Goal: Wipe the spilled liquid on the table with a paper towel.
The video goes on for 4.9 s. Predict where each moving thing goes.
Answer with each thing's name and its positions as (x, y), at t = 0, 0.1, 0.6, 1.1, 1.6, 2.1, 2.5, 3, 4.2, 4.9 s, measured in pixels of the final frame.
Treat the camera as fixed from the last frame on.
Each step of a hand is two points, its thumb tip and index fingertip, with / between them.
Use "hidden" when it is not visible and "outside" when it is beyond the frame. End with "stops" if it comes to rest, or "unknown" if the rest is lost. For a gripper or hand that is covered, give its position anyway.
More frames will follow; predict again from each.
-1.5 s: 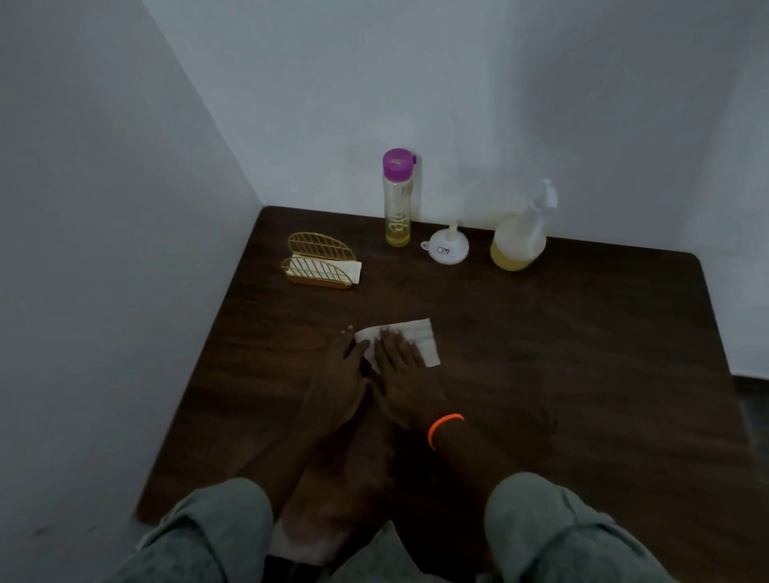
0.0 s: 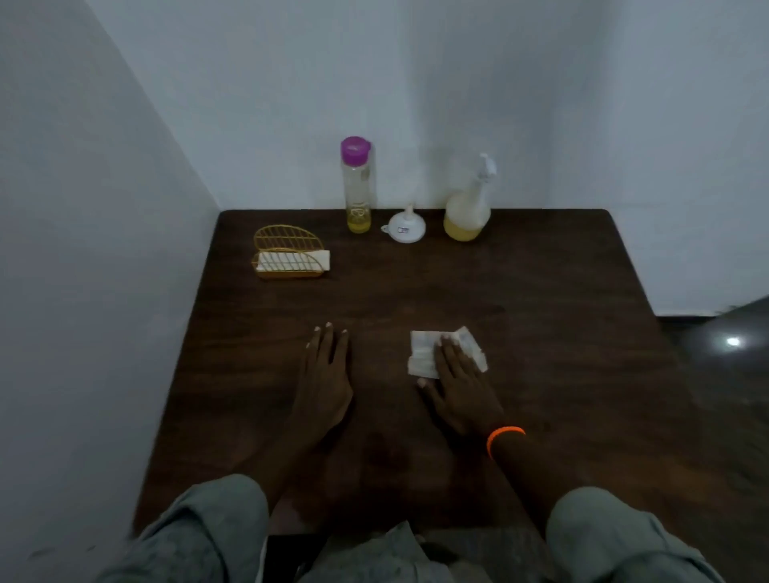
white paper towel: (446, 353) (479, 361) (385, 376) (368, 405) (499, 428) (338, 448) (378, 454) (513, 484) (499, 507) (450, 501)
left hand: (342, 365)/(341, 335) (350, 360)/(348, 332) (310, 392)/(303, 361) (313, 416)/(308, 384) (357, 405)/(358, 377) (295, 434)/(292, 401) (311, 433)/(311, 402) (374, 422)/(377, 392) (420, 436)/(422, 404) (433, 536)/(423, 512)
right hand: (423, 378)/(442, 340) (454, 383)/(478, 347) (343, 416)/(361, 369) (358, 449)/(357, 400) (457, 452)/(488, 408) (294, 529)/(297, 465) (363, 511)/(363, 456) (456, 506)/(495, 459) (445, 556)/(474, 492) (452, 546)/(456, 508)

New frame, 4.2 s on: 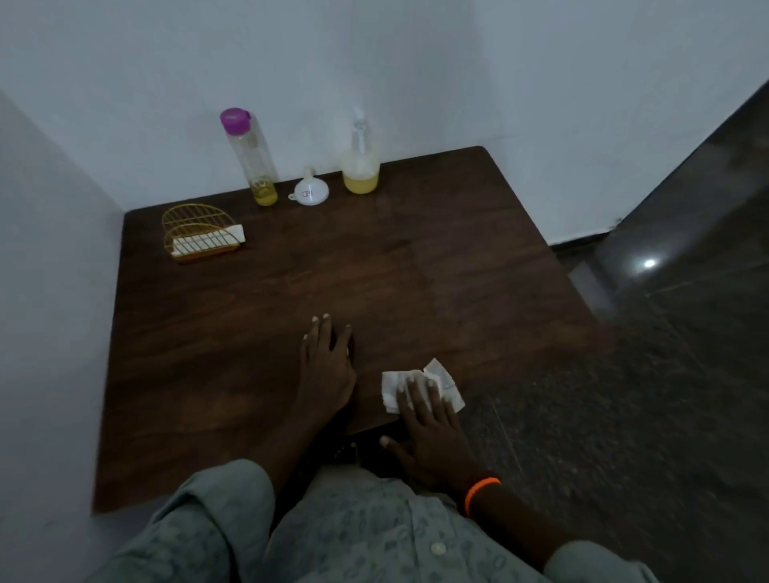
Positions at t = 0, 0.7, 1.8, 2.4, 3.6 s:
white paper towel: (422, 388) (384, 399) (421, 365) (547, 307) (540, 232)
left hand: (344, 349)/(346, 330) (373, 428)/(365, 417) (402, 354)/(404, 353) (534, 293)/(534, 293) (532, 218)/(526, 215)
right hand: (384, 438)/(401, 385) (390, 430)/(392, 405) (443, 365)/(448, 358) (563, 312)/(565, 307) (552, 246)/(552, 242)

